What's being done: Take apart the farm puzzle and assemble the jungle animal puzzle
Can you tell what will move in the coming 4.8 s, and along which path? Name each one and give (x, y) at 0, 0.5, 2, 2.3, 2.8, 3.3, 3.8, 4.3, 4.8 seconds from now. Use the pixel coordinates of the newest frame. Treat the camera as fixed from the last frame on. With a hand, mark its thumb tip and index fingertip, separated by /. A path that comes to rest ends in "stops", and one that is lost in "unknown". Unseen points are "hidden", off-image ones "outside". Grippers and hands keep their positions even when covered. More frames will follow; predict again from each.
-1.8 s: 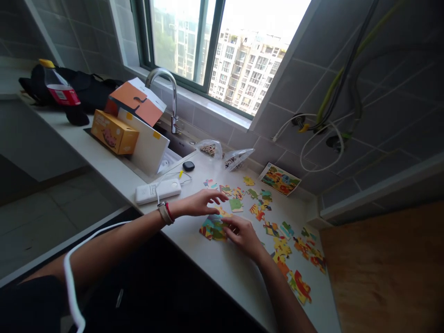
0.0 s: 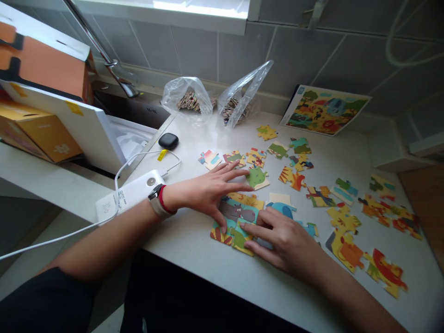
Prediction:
green crocodile-head edge puzzle piece: (240, 238) (244, 238) (244, 239) (244, 238) (242, 234) (245, 241) (264, 225) (318, 193) (333, 173)
left hand: (228, 231)/(255, 193) (222, 239)/(253, 202) (220, 239)/(253, 203) (221, 239)/(252, 203) (221, 238)/(251, 202) (217, 221)/(242, 189) (218, 221)/(242, 186) (298, 162)/(298, 146) (304, 148)/(313, 132)
right hand: (249, 240)/(241, 230) (246, 260)/(243, 227) (252, 255)/(251, 230) (253, 254)/(244, 238) (257, 245)/(247, 242) (251, 239)/(247, 239) (267, 215)/(265, 220) (339, 177)/(327, 189) (349, 174)/(348, 168)

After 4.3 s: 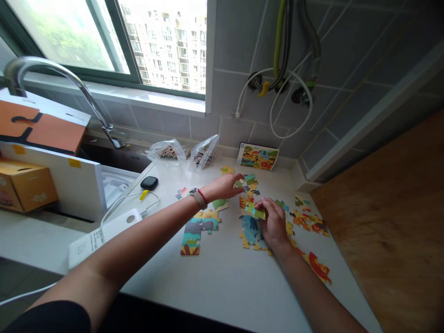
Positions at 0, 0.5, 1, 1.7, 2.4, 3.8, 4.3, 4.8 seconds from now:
green crocodile-head edge puzzle piece: (255, 210) (267, 196) (250, 205) hidden hidden (257, 221) (240, 231) (219, 241)
green and teal crocodile-body puzzle piece: (250, 179) (250, 174) (221, 224) (211, 244) (205, 244) stops
left hand: (244, 191)/(244, 180) (251, 181)/(255, 170) (227, 218)/(227, 210) (200, 223)/(202, 220) (195, 226)/(205, 225) (208, 218)/(210, 220) (208, 218)/(210, 220) (209, 225)/(212, 224)
right hand: (262, 198)/(260, 207) (269, 195)/(272, 192) (252, 202)/(251, 205) (228, 231)/(228, 222) (212, 252)/(206, 236) (263, 229)/(260, 217) (244, 224)/(248, 223) (226, 233)/(225, 233)

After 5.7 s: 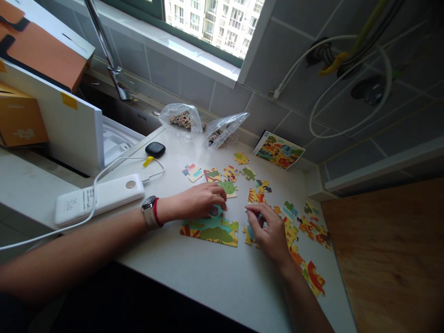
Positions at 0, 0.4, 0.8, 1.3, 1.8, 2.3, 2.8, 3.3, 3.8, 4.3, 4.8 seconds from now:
teal and green puzzle piece with cream strip: (289, 211) (289, 211) (289, 211) (289, 211) (289, 211) (289, 211) (293, 209) (283, 202) (238, 221) (251, 215) (231, 222)
left hand: (214, 206)/(226, 212) (220, 209)/(226, 209) (220, 213)/(228, 212) (220, 207)/(227, 209) (215, 186)/(228, 190) (210, 168)/(216, 170) (220, 184)/(223, 185) (222, 191)/(226, 193) (222, 194)/(225, 197) (224, 196)/(226, 200) (224, 202)/(225, 203)
right hand: (249, 211)/(244, 210) (265, 202)/(261, 200) (256, 206)/(252, 204) (252, 207)/(247, 205) (282, 198)/(279, 195) (318, 199)/(317, 198) (281, 213)/(290, 207) (280, 199)/(283, 195) (238, 221)/(245, 221) (254, 209)/(256, 206) (238, 214)/(238, 212)

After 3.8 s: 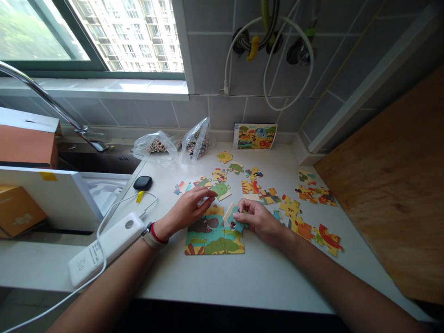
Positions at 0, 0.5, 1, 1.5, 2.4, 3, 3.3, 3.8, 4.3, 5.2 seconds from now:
teal and green puzzle piece with cream strip: (234, 217) (244, 206) (232, 219) (231, 220) (265, 180) stops
yellow puzzle piece with dark blue patch: (254, 173) (254, 173) (254, 173) (254, 173) (254, 173) (254, 173) (254, 169) (251, 165) (233, 214) (231, 217)
left hand: (213, 199)/(217, 200) (214, 200)/(218, 202) (216, 205)/(219, 206) (220, 213)/(224, 211) (221, 215)/(225, 215) (220, 215)/(224, 215) (219, 212)/(223, 212) (217, 203)/(219, 208) (214, 203)/(221, 209) (219, 208)/(221, 217)
right hand: (231, 217)/(241, 214) (242, 201)/(247, 196) (233, 210)/(234, 209) (231, 208)/(227, 209) (283, 170)/(285, 166) (259, 176)/(264, 170) (248, 174)/(255, 165) (251, 168)/(251, 161) (230, 205)/(230, 202) (230, 210)/(232, 206)

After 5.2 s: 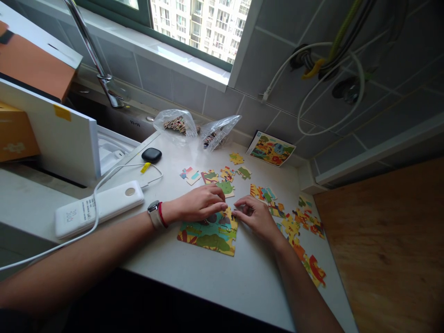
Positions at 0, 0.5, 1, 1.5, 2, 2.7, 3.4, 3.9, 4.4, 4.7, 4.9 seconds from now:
left hand: (228, 206)/(223, 214) (228, 206)/(221, 216) (226, 216)/(221, 221) (226, 203)/(219, 213) (226, 201)/(221, 209) (215, 192)/(219, 190) (217, 192)/(220, 189) (216, 184)/(219, 185) (216, 172)/(222, 171) (220, 174)/(222, 171) (220, 174)/(223, 171)
right hand: (232, 211)/(234, 208) (228, 214)/(230, 210) (227, 214)/(228, 212) (230, 213)/(230, 210) (248, 197)/(254, 206) (300, 184)/(300, 194) (237, 205)/(238, 208) (230, 211)/(229, 213) (233, 210)/(231, 211) (230, 211)/(228, 209) (221, 223)/(219, 204)

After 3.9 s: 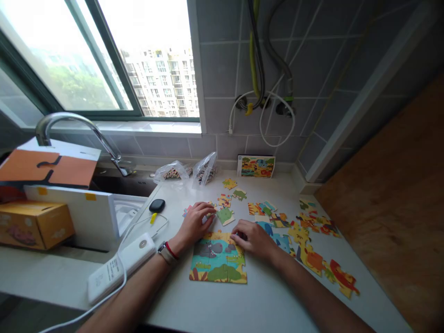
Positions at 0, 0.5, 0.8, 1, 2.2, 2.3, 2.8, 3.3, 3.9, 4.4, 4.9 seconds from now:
yellow and red patterned puzzle piece: (224, 200) (224, 200) (224, 200) (224, 200) (223, 197) (224, 199) (232, 222) stops
green puzzle piece with cream edge: (225, 216) (225, 216) (225, 216) (225, 216) (241, 203) (241, 201) stops
left hand: (214, 215)/(217, 214) (214, 203)/(219, 200) (217, 203)/(219, 200) (217, 203)/(220, 200) (216, 201)/(216, 201) (219, 202)/(217, 203) (225, 220)/(224, 221) (227, 219)/(226, 221) (227, 225)/(226, 224) (227, 218)/(229, 213) (207, 201)/(204, 196)
right hand: (233, 236)/(233, 239) (234, 234)/(234, 236) (232, 237)/(231, 235) (225, 251)/(220, 232) (240, 225)/(235, 216) (243, 220)/(237, 214) (243, 220)/(236, 214) (241, 222)/(235, 217) (240, 226)/(236, 221) (243, 220)/(239, 220) (241, 223)/(239, 224)

